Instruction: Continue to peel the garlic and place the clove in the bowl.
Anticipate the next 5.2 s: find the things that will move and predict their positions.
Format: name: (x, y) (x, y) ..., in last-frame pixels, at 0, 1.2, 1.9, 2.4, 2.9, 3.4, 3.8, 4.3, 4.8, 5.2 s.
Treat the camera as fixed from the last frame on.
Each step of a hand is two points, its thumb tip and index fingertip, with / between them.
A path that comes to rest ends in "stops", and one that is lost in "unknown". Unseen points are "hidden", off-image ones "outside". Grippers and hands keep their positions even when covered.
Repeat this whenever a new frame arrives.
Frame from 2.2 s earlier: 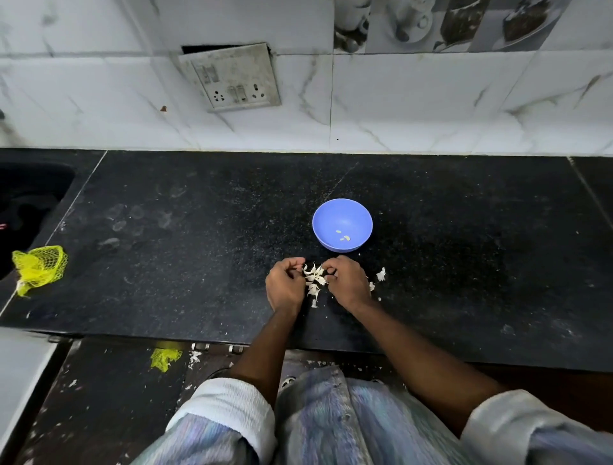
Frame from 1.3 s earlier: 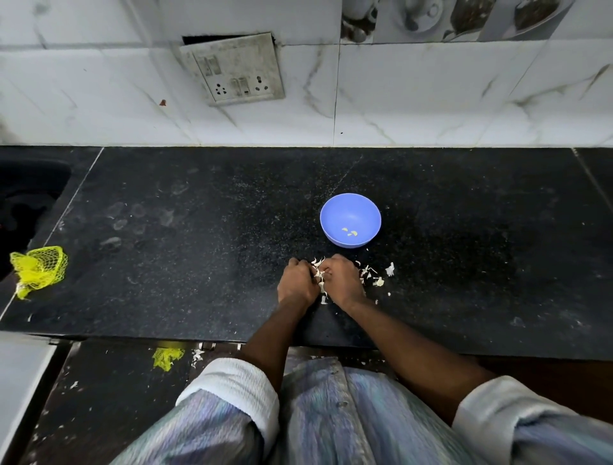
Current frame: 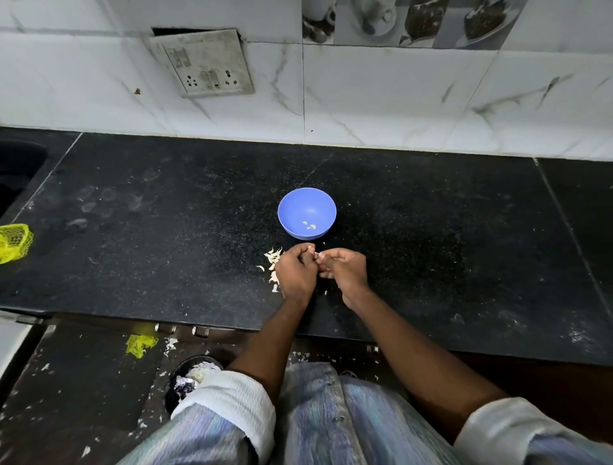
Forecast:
small garlic clove: (317, 255) (305, 249) (310, 253) stops
left hand: (308, 254)/(315, 250) (299, 249)/(302, 250) (306, 253)/(309, 253) (305, 256)/(311, 261) (304, 252)/(308, 252) (304, 254)/(305, 256) (305, 255)/(303, 259) (303, 251)/(301, 262) (301, 260)/(306, 257) (304, 260)/(308, 260)
right hand: (322, 258)/(319, 258) (308, 255)/(308, 249) (309, 256)/(309, 251) (311, 258)/(310, 252) (310, 253)/(307, 248) (309, 258)/(306, 252) (309, 256)/(303, 253) (313, 254)/(308, 250) (309, 258)/(309, 258) (311, 262)/(310, 256)

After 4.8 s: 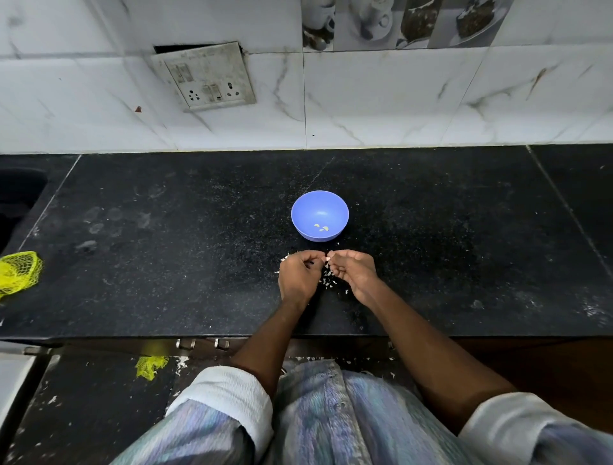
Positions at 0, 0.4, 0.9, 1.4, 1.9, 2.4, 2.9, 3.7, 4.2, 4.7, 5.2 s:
left hand: (321, 261)/(325, 258) (323, 260)/(327, 261) (325, 260)/(329, 261) (329, 260)/(326, 270) (328, 258)/(324, 272) (325, 261)/(328, 263) (323, 261)/(322, 261) (327, 262)/(329, 261) (326, 267)/(329, 269) (326, 265)/(329, 267) (330, 265)/(327, 264)

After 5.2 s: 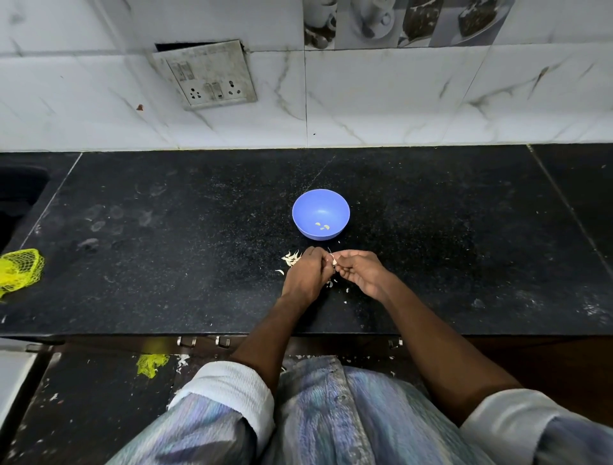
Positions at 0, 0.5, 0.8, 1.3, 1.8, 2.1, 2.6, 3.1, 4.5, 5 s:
small garlic clove: (334, 262) (338, 255) (334, 252) (331, 252) (334, 255) (333, 251) (331, 251) stops

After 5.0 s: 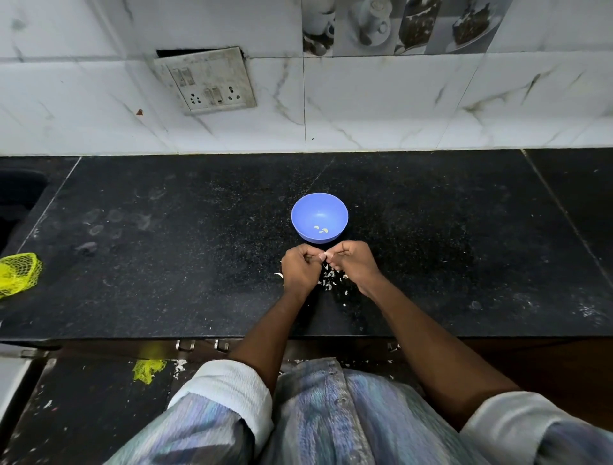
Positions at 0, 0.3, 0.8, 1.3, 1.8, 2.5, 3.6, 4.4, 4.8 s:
small garlic clove: (326, 254) (325, 255) (329, 249) (327, 250) (328, 251) (327, 254) (334, 258) (343, 253) (340, 252)
left hand: (321, 259)/(323, 258) (319, 260)/(324, 260) (325, 260)/(332, 254) (320, 253)/(323, 252) (325, 253)/(324, 263) (323, 259)/(328, 262) (329, 260)/(333, 265) (339, 254)/(339, 256) (340, 254)/(338, 259)
right hand: (329, 257)/(328, 258) (333, 261)/(328, 259) (333, 251)/(331, 250) (332, 257)/(329, 252) (330, 253)/(330, 251) (332, 257)/(328, 253) (342, 262)/(337, 259) (344, 257)/(342, 254) (340, 255)/(338, 253)

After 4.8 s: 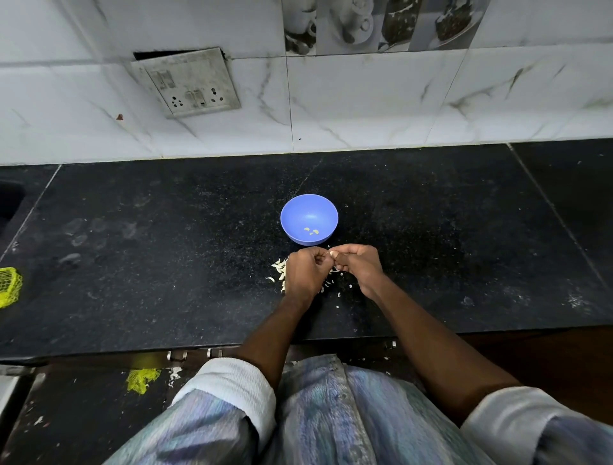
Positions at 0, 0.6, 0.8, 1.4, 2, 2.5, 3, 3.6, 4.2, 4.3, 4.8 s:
left hand: (331, 256)/(329, 261) (328, 257)/(329, 258) (328, 259)/(329, 261) (323, 258)/(325, 260) (323, 259)/(325, 259) (322, 261)/(326, 254) (321, 261)/(323, 255) (319, 260)/(321, 257) (322, 257)/(323, 254) stops

